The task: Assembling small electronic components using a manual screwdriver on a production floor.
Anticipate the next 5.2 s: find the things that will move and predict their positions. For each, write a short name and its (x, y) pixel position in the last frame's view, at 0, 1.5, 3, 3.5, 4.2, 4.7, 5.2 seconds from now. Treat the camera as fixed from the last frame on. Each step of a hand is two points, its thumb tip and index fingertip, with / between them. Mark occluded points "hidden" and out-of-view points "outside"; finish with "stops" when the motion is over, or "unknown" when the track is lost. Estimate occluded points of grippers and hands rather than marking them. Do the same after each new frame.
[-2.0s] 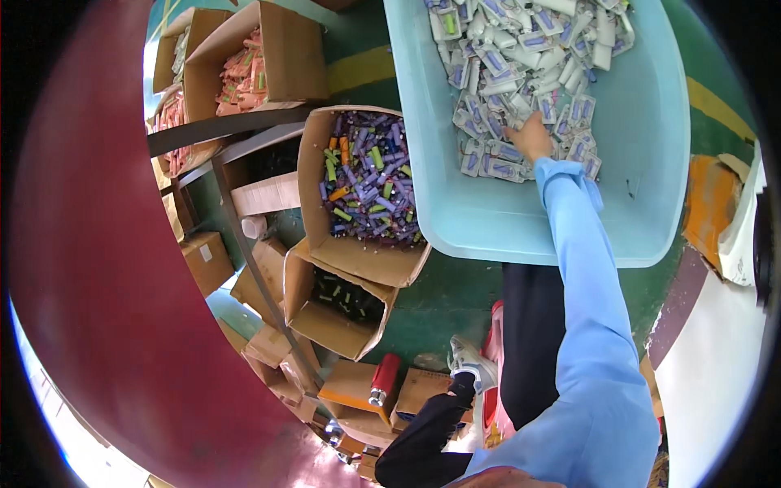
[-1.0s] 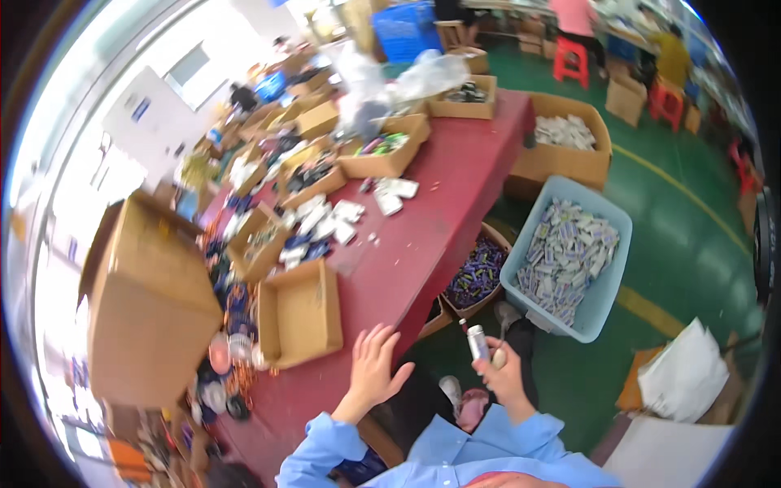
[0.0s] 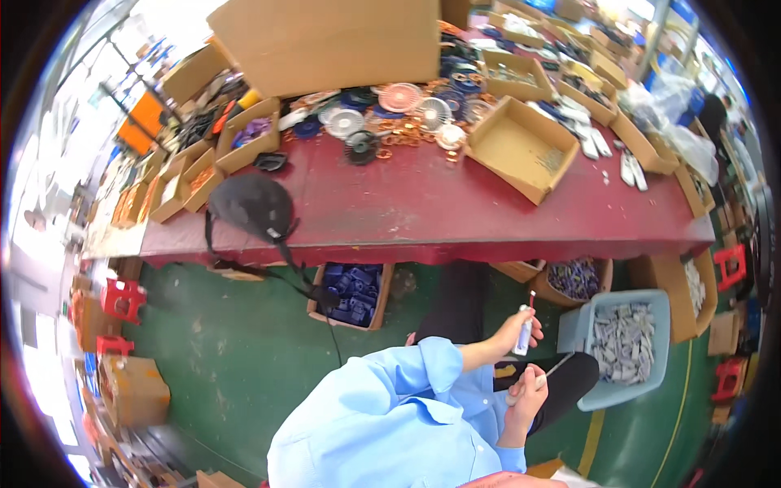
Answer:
cream-handled screwdriver: (543, 378) (534, 385) (532, 367) (534, 380) (532, 371) (533, 370) (531, 361)
white plastic casing: (524, 332) (563, 328) (559, 324) (556, 333) (561, 330) (560, 327) (559, 319)
purple battery with wires: (525, 337) (555, 340) (557, 318) (555, 335) (561, 326) stops
left hand: (527, 307)/(535, 325) (572, 320)/(572, 329) (563, 281)/(570, 300) (573, 308)/(569, 324) (569, 297)/(563, 315) (575, 300)/(566, 316) (572, 307)/(564, 319)
right hand: (529, 368)/(527, 367) (532, 387)/(532, 375) (529, 373)/(530, 362) (536, 386)/(528, 375) (529, 379)/(528, 367) stops

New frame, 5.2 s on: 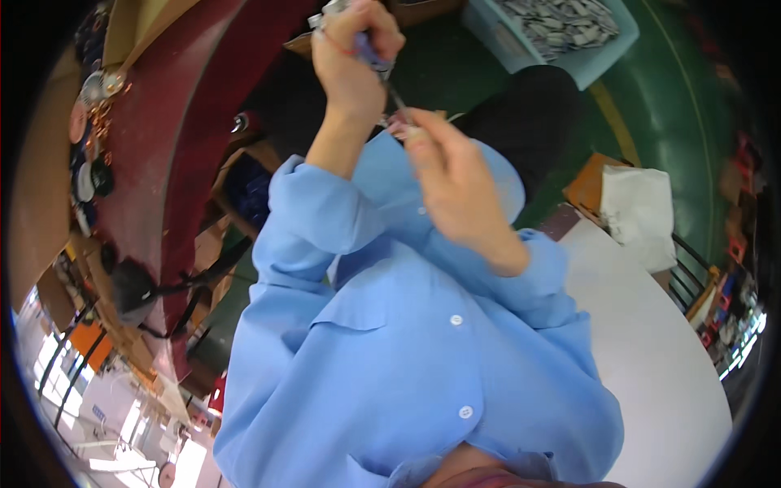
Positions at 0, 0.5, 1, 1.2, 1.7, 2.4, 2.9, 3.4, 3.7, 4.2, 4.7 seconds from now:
cream-handled screwdriver: (408, 120) (426, 130) (439, 122) (440, 116) (447, 124) (484, 111) (513, 112) (489, 97) (503, 98) (533, 111) (644, 166)
white plastic casing: (364, 41) (385, 42) (408, 53) (413, 56) (420, 77) (435, 85) (448, 96) (444, 118) (442, 138) (455, 160) (363, 116)
purple battery with wires: (370, 51) (393, 47) (412, 58) (417, 60) (422, 83) (440, 93) (457, 89) (450, 106) (457, 117) (483, 130) (630, 129)
left hand: (358, 9)/(375, 31) (361, 4)/(383, 27) (401, 10)/(413, 38) (396, 11)/(413, 41) (396, 27)/(414, 54) (419, 34)/(444, 59) (447, 39)/(476, 69) (445, 58)/(469, 92) (459, 71)/(469, 108) (483, 99)/(484, 138) (400, 90)/(388, 101)
right hand: (419, 144)/(410, 126) (424, 145)/(416, 121) (436, 134)/(424, 115) (439, 129)/(430, 117) (447, 130)/(434, 145) (446, 121)/(461, 110) (471, 103)/(475, 104) (459, 100)/(463, 99) (465, 105)/(467, 106) (499, 109)/(498, 112) (638, 131)/(636, 135)

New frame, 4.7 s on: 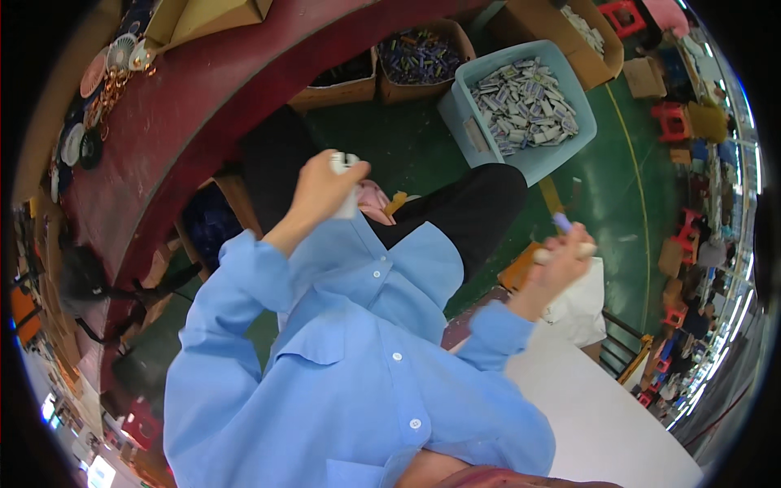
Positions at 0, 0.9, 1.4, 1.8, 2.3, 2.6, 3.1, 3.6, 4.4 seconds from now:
cream-handled screwdriver: (571, 253) (478, 135) (461, 189) (438, 184) (528, 129) (521, 148) (531, 159) stops
white plastic casing: (344, 185) (378, 167) (457, 161) (440, 160) (672, 29) hidden hidden hidden hidden
left hand: (381, 171)/(368, 177) (406, 169)/(388, 145) (427, 108)/(420, 87) (337, 16)/outside (359, 19)/outside (347, 19)/outside (342, 24)/outside (344, 21)/outside (329, 27)/outside
right hand: (569, 224)/(567, 228) (464, 116)/(461, 117) (445, 176)/(440, 184) (447, 154)/(443, 163) (537, 105)/(535, 112) (517, 136)/(514, 142) (526, 148)/(522, 152) stops

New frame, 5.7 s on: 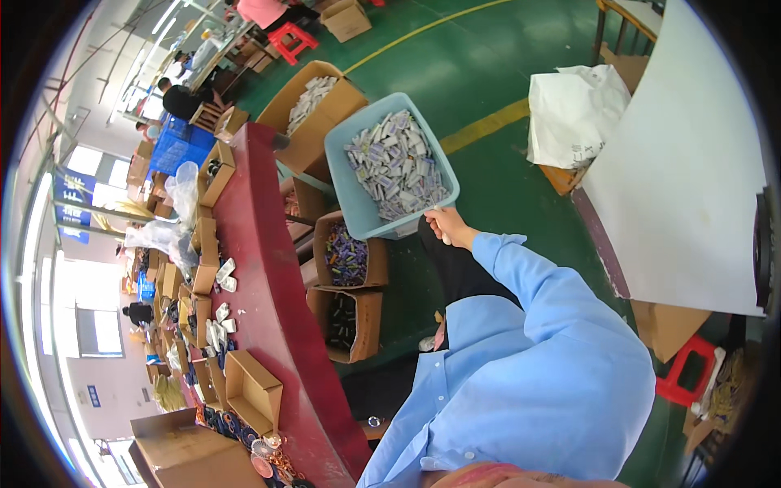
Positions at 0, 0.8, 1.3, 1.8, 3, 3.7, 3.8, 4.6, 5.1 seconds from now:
left hand: outside outside outside outside outside outside outside (250, 467)/(258, 466) (260, 334)/(262, 340)

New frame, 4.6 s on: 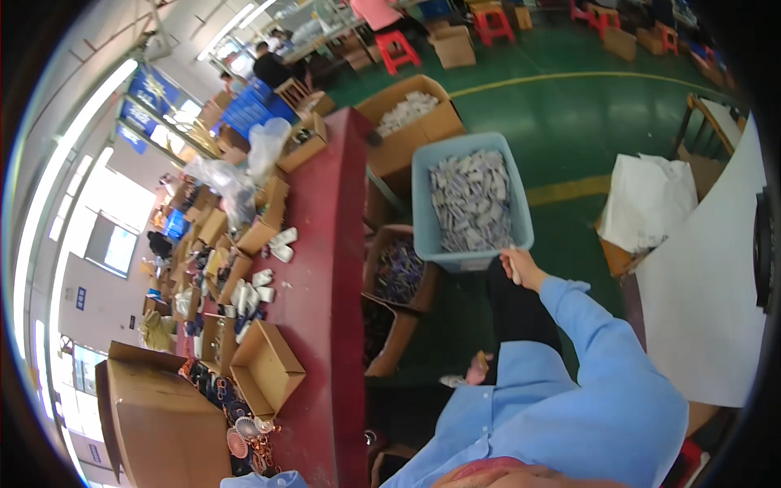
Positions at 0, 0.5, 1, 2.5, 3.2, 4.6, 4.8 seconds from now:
left hand: (267, 456)/(273, 456) (306, 315)/(304, 322) (322, 314)/(318, 325) stops

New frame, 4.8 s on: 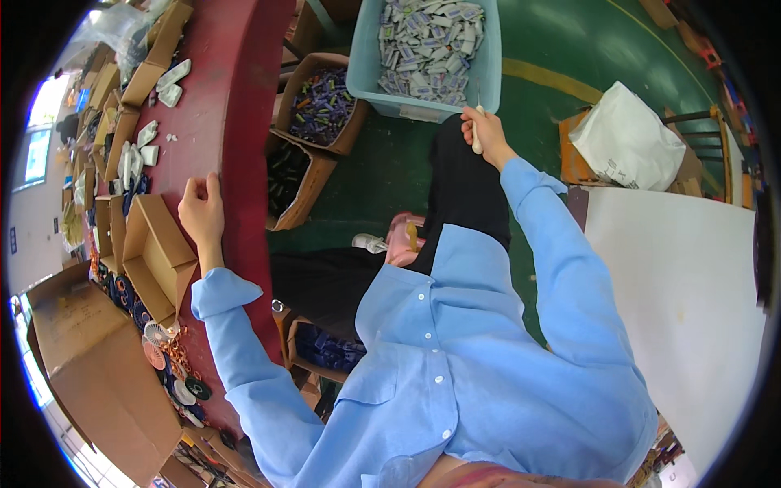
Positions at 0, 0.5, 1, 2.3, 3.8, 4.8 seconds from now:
left hand: (210, 173)/(207, 187) (214, 174)/(210, 182) (198, 189)/(190, 169) (201, 186)/(198, 171) (203, 186)/(202, 174) (201, 183)/(195, 176)

